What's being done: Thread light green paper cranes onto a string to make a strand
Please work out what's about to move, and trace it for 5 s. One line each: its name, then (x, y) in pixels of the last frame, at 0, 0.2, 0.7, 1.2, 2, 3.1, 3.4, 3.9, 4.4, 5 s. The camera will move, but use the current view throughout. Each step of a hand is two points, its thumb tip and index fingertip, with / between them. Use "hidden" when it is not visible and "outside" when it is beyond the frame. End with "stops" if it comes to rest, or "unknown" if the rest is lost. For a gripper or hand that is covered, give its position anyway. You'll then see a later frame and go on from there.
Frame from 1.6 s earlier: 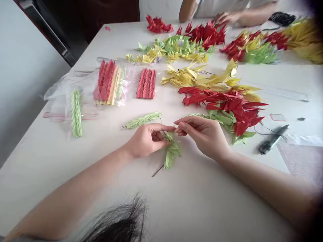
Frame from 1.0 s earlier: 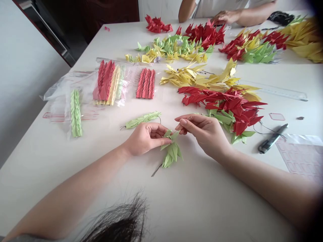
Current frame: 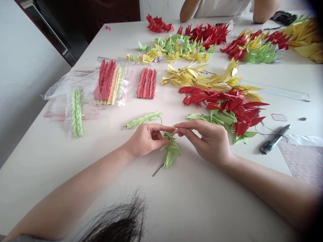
right hand: (180, 128)/(175, 128) (180, 121)/(176, 122) (179, 123)/(175, 123) (180, 120)/(175, 121) (192, 130)/(185, 130) (186, 124)/(181, 124) (187, 123)/(181, 122) (182, 124)/(178, 124) (182, 121)/(178, 121) (182, 120)/(179, 121)

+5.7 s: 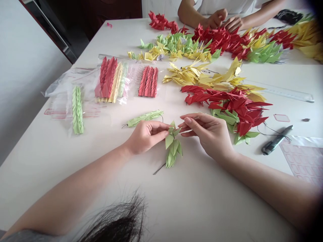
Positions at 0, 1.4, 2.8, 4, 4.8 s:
left hand: (171, 134)/(176, 130) (175, 134)/(172, 134) (169, 140)/(181, 121) (174, 143)/(173, 136) (175, 148)/(178, 135)
right hand: (184, 118)/(180, 120) (183, 117)/(180, 120) (175, 152)/(167, 161) (183, 126)/(179, 126) (181, 126)/(178, 128)

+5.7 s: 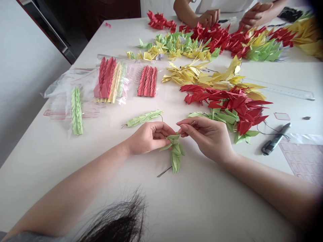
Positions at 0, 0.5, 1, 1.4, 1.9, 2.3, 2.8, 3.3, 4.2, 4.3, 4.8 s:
loose bunch of light green paper cranes on string: (176, 151) (177, 154) (176, 150) (176, 151) (168, 132) (168, 130) (172, 134) (175, 141) (172, 140) (171, 140) (172, 135)
left hand: (175, 145)/(175, 136) (177, 148)/(176, 139) (175, 142)/(177, 131) (177, 142)/(172, 140) (164, 118)/(165, 121) (165, 118)/(163, 118) (169, 121)/(166, 122) (176, 132)/(169, 132) (168, 122)/(171, 116) (167, 119)/(171, 119) (169, 125)/(167, 124)
right hand: (180, 124)/(178, 127) (189, 116)/(186, 121) (192, 129)/(186, 128) (193, 123)/(187, 124) (178, 128)/(172, 129) (177, 124)/(173, 124) (175, 122)/(173, 124) (170, 126)/(176, 129) (175, 130)/(169, 126) (177, 126)/(174, 126) (177, 126)/(173, 119)

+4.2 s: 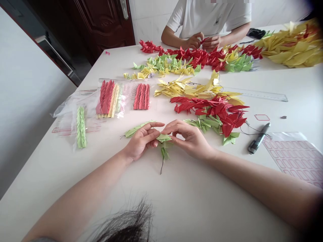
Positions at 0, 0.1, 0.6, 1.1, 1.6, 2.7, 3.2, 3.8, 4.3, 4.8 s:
loose bunch of light green paper cranes on string: (164, 146) (164, 146) (164, 142) (182, 135) (183, 150) stops
tightly stacked light green paper crane strand: (137, 129) (137, 129) (137, 129) (140, 130) (142, 131) (149, 132) (144, 144) (142, 154) (162, 137) (173, 124)
left hand: (160, 131)/(163, 125) (159, 128)/(163, 128) (161, 133)/(160, 132) (155, 128)/(152, 130) (160, 134)/(158, 136) (154, 131)/(158, 136) (167, 144)/(158, 143) (157, 133)/(155, 140) (173, 121)/(170, 131) (175, 131)/(175, 138)
right hand: (167, 137)/(162, 134) (168, 134)/(166, 134) (167, 133)/(165, 127) (183, 120)/(184, 113) (161, 136)/(162, 134) (179, 121)/(182, 128) (173, 126)/(183, 133) (172, 134)/(168, 138) (172, 124)/(175, 129) (183, 117)/(187, 125)

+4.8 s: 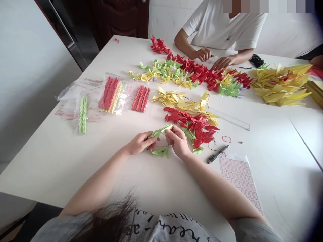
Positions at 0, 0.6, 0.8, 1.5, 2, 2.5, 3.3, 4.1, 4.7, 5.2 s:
tightly stacked light green paper crane strand: (157, 134) (159, 134) (161, 133) (160, 134) (153, 145) (152, 145) (156, 139) (157, 136) (150, 145) (148, 147)
left hand: (158, 138)/(158, 142) (157, 138)/(157, 139) (155, 137)/(157, 136) (154, 138)/(157, 137) (158, 143)/(159, 149) (158, 143)/(154, 153) (160, 142)/(157, 146) (159, 139)/(152, 142) (157, 134)/(158, 147) (155, 132)/(158, 143)
right hand: (166, 129)/(169, 135) (168, 127)/(171, 134) (168, 130)/(170, 135) (166, 135)/(168, 136) (165, 129)/(173, 138) (165, 130)/(173, 138) (168, 125)/(173, 136) (168, 129)/(172, 136) (163, 131)/(170, 139) (160, 135)/(162, 139)

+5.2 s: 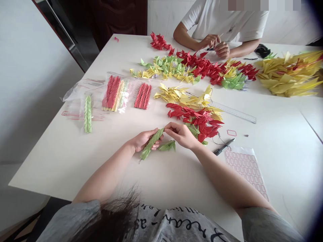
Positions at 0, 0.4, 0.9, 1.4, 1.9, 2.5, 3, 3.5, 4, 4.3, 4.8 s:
tightly stacked light green paper crane strand: (152, 143) (152, 143) (152, 143) (147, 128) (144, 128) (147, 129) (137, 126) stops
black pen: (224, 147) (224, 147) (224, 147) (224, 147) (224, 147) (224, 147) (224, 147) (224, 147) (225, 150) (223, 147) (222, 134)
sheet of red-bordered labels: (245, 170) (245, 170) (245, 170) (245, 170) (245, 170) (245, 170) (245, 170) (245, 170) (246, 170) (248, 166) (244, 153)
left hand: (159, 128)/(162, 139) (159, 129)/(161, 140) (160, 128)/(162, 141) (143, 126)/(145, 124) (159, 145)/(158, 131) (147, 133)/(141, 120) (151, 135)/(153, 122) (149, 135)/(147, 121) (210, 186)/(219, 186) (217, 190)/(231, 185) (215, 174)/(226, 159)
right hand: (164, 130)/(166, 135) (171, 126)/(172, 128) (171, 125)/(171, 128) (167, 132)/(166, 135) (165, 133)/(165, 136) (166, 132)/(165, 135) (159, 132)/(159, 134) (168, 131)/(167, 133) (149, 152)/(147, 155) (152, 156)/(151, 159) (200, 178)/(195, 178)

